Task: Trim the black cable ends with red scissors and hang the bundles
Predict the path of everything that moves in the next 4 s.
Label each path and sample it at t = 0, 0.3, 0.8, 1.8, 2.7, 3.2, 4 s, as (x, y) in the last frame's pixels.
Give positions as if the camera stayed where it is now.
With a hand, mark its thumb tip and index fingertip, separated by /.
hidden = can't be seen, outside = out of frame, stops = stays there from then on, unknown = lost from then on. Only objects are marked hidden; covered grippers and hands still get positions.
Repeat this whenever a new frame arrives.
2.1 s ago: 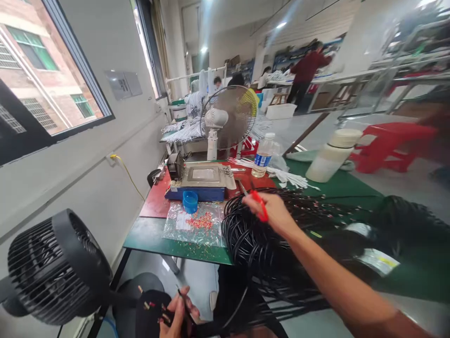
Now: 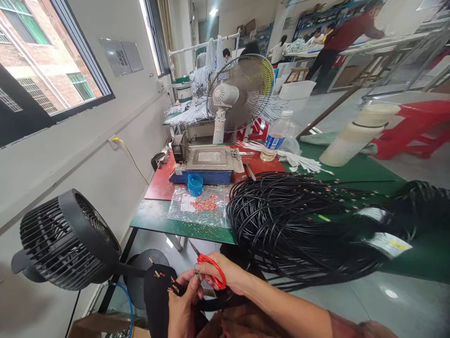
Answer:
red-handled scissors: (208, 265) (209, 268) (209, 269) (208, 271) (206, 271) (206, 276) (207, 272)
left hand: (197, 275)/(199, 272) (197, 276)/(202, 282) (195, 274)/(201, 286) (194, 275)/(201, 281) (194, 276)/(198, 277) stops
right hand: (194, 266)/(202, 280) (195, 267)/(204, 284) (195, 269)/(206, 286) (194, 268)/(204, 288) (194, 269)/(203, 288) (193, 271)/(201, 291) (193, 265)/(202, 286)

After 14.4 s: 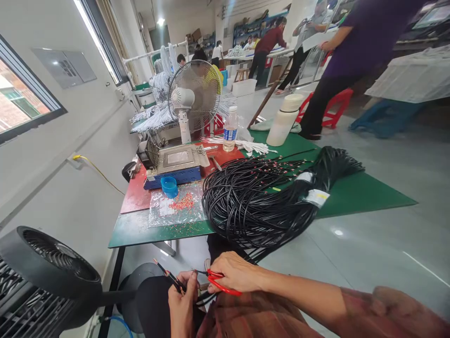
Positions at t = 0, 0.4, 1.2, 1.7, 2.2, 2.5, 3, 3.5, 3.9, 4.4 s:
red-handled scissors: (216, 279) (207, 272) (199, 265) (198, 269) stops
small bunch of black cables: (185, 291) (180, 296) (180, 295) (179, 294) (179, 296) (179, 297) (180, 298) stops
left hand: (195, 273)/(197, 285) (188, 277)/(189, 273) (188, 278)/(190, 274) (185, 279)/(190, 280) (186, 280)/(189, 278) (186, 280)/(188, 277) (187, 280)/(188, 278) stops
right hand: (209, 290)/(225, 287) (198, 279)/(214, 281) (187, 265)/(198, 279) (186, 266)/(193, 285) (185, 275)/(195, 286) (185, 275)/(193, 288) (186, 272)/(197, 288) (185, 265)/(195, 284) (185, 268)/(195, 284) (185, 271)/(196, 287)

